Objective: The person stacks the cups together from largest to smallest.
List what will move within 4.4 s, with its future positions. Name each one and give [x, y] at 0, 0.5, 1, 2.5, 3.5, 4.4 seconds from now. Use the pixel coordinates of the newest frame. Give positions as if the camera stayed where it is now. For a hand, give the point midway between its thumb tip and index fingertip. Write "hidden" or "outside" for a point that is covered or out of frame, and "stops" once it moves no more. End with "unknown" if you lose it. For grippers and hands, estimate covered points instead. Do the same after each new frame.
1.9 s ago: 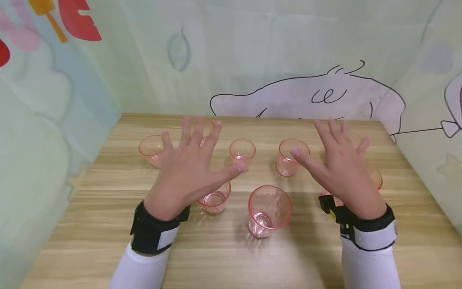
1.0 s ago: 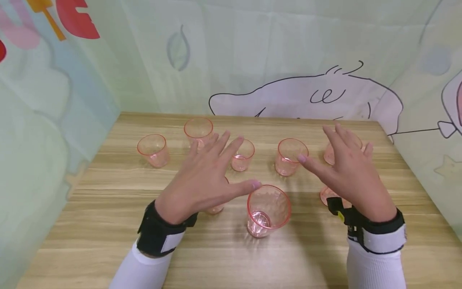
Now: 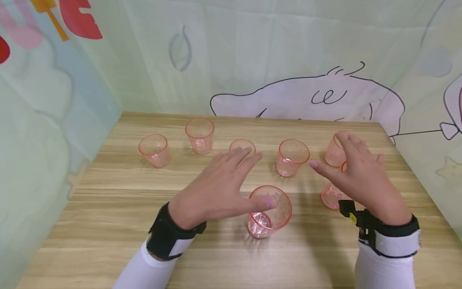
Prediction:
large clear pink plastic cup: [266, 214] [266, 214] [266, 214] [267, 213] [267, 206] [267, 199]
left hand: [256, 176] [261, 186] [265, 196] [263, 209] [264, 202] [264, 195]
right hand: [314, 148] [318, 148] [323, 147] [328, 159] [331, 165] [328, 162]

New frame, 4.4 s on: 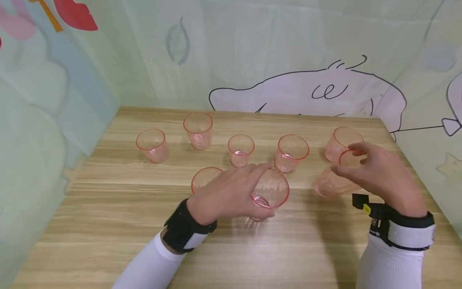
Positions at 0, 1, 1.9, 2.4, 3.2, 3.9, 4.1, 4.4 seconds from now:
tall clear pink plastic cup: [339, 176] [333, 167] [332, 163] [328, 160] [323, 155] [321, 157] [320, 158] [315, 160]
right hand: [327, 158] [327, 148] [335, 144] [335, 139] [340, 137] [336, 136] [336, 137] [333, 139]

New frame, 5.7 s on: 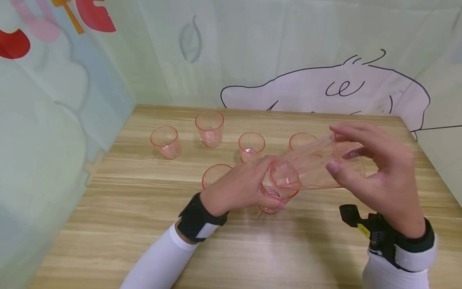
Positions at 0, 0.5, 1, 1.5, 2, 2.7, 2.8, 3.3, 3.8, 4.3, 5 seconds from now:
tall clear pink plastic cup: [313, 166] [305, 168] [302, 168] [299, 169] [292, 171] [286, 174] stops
right hand: [321, 146] [309, 151] [303, 154] [295, 156] [285, 160] [270, 165] [269, 166] [266, 169] [265, 169] [269, 170] [289, 165]

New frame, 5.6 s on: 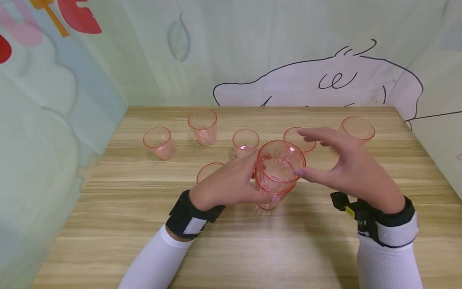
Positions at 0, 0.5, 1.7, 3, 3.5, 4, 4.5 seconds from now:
right hand: [288, 155] [294, 145] [292, 136] [284, 140] stops

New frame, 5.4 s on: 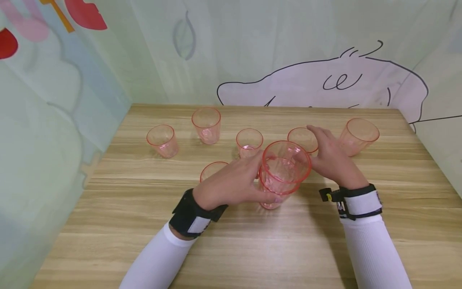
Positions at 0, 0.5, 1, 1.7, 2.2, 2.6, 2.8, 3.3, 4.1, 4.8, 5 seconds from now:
medium clear pink plastic cup: [300, 146] [300, 146] [300, 147] [300, 148] [301, 145] [302, 143] [304, 141] [308, 136] [314, 131] [316, 129] [316, 128]
right hand: [291, 140] [292, 140] [291, 140] [292, 141] [294, 141] [295, 137] [296, 136] [300, 129] [303, 126] [307, 124] [308, 124]

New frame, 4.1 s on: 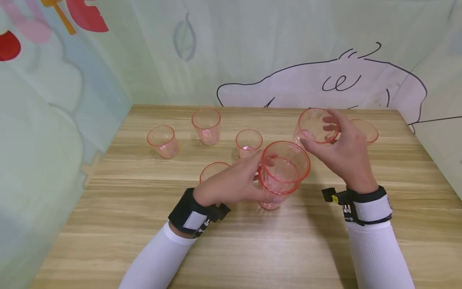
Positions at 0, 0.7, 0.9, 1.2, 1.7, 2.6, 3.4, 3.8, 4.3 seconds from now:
medium clear pink plastic cup: [313, 132] [314, 130] [314, 128] [317, 127] [321, 124] [325, 122] [329, 120] stops
right hand: [302, 127] [306, 125] [307, 124] [307, 123] [314, 120] [321, 118] [327, 116] stops

